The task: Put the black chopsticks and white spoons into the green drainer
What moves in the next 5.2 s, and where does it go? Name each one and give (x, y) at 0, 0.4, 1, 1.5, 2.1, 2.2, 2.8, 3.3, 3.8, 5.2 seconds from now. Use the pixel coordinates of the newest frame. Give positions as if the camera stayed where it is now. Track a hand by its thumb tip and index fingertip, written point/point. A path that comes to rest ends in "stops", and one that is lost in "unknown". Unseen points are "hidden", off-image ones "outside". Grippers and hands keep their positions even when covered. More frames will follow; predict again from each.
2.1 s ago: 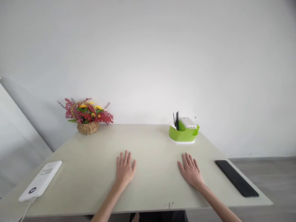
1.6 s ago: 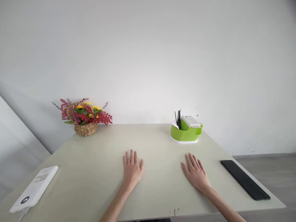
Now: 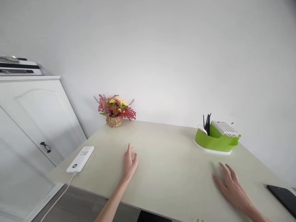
green utensil drainer: (216, 140) (216, 140) (215, 140) (198, 141) (175, 146) (172, 148) (172, 151) stops
bunch of black chopsticks: (207, 125) (207, 125) (207, 125) (207, 125) (207, 125) (207, 125) (207, 125) (207, 125) (159, 136) hidden
left hand: (135, 153)/(129, 143) (135, 153)/(133, 148) (136, 154)/(134, 149) (136, 154)/(136, 151) (135, 155)/(137, 153) (136, 155)/(137, 153) (136, 153)/(137, 153) (160, 124)/(158, 120) (170, 123)/(164, 120) unknown
right hand: (216, 174)/(219, 163) (231, 150)/(238, 141) (222, 153)/(228, 145) (200, 157)/(206, 143) (179, 167)/(184, 150) (177, 170)/(181, 152) (190, 187)/(192, 169) (188, 189)/(188, 172) (188, 188)/(188, 172) (190, 191)/(189, 173)

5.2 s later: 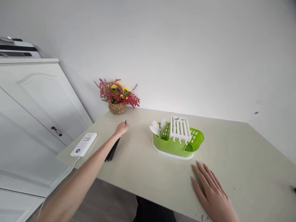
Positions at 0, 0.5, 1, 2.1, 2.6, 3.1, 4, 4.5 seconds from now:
bunch of black chopsticks: hidden (119, 145) (117, 143) (122, 139) stops
bunch of white spoons: (158, 128) (158, 128) (158, 128) (158, 128) (166, 126) (164, 126) (165, 128) (164, 130)

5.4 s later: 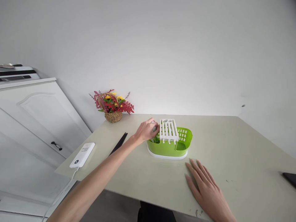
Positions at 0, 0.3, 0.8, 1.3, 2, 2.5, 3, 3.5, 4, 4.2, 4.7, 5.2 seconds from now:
bunch of white spoons: (154, 129) (153, 127) (152, 127) (154, 125) (134, 116) (128, 145) (130, 149) (131, 151) (130, 152) (127, 152) stops
left hand: (158, 128)/(157, 131) (159, 125)/(157, 128) (154, 115)/(152, 119) (155, 114)/(151, 115) (135, 107)/(127, 105) (135, 136)/(128, 132) (137, 141)/(133, 137) (136, 142)/(137, 141) (136, 140)/(136, 139) (136, 139)/(137, 139) (138, 130)/(136, 129) (180, 136)/(177, 123)

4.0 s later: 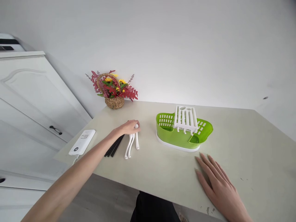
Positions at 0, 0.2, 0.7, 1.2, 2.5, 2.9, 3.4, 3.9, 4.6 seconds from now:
green utensil drainer: (182, 132) (182, 132) (182, 132) (182, 132) (138, 111) stops
bunch of black chopsticks: (115, 145) (115, 145) (115, 145) (115, 145) (115, 145) (115, 145) (115, 145) (115, 145) (116, 138)
left hand: (139, 129)/(139, 128) (139, 128)/(139, 127) (141, 119)/(139, 117) (201, 128)/(196, 112) (137, 102)/(136, 95) (148, 151)/(150, 151) (102, 148)/(102, 148) (105, 148)/(105, 149) (113, 148)/(115, 142)

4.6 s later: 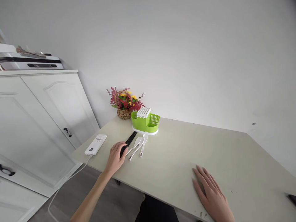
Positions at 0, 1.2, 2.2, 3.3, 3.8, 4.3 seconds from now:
bunch of black chopsticks: (128, 142) (126, 141) (161, 147) (165, 154) (165, 155) (164, 159)
left hand: (126, 150)/(127, 146) (123, 148)/(124, 144) (157, 153)/(157, 154) (159, 165)/(164, 157) (162, 163)/(164, 158) (154, 153)/(151, 149)

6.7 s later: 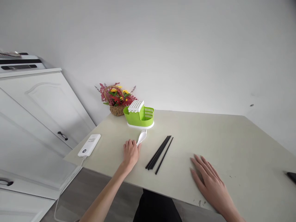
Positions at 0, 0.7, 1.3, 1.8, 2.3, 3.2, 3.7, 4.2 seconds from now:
green utensil drainer: (139, 117) (139, 117) (139, 117) (139, 117) (139, 117) (157, 117) (185, 123) (184, 123)
bunch of white spoons: (140, 139) (181, 146) (187, 150) (191, 151) (188, 154) (186, 158) stops
left hand: (139, 144)/(136, 147) (178, 151)/(175, 155) (183, 155)/(180, 157) (186, 159)/(182, 159) (186, 164)/(175, 157) (166, 116)/(161, 106) (185, 119)/(186, 113) (153, 152)/(151, 155)
right hand: (192, 174)/(192, 157) (192, 171)/(192, 156) (193, 170)/(192, 156) (197, 169)/(196, 157) (206, 170)/(201, 164) (207, 170)/(202, 164) stops

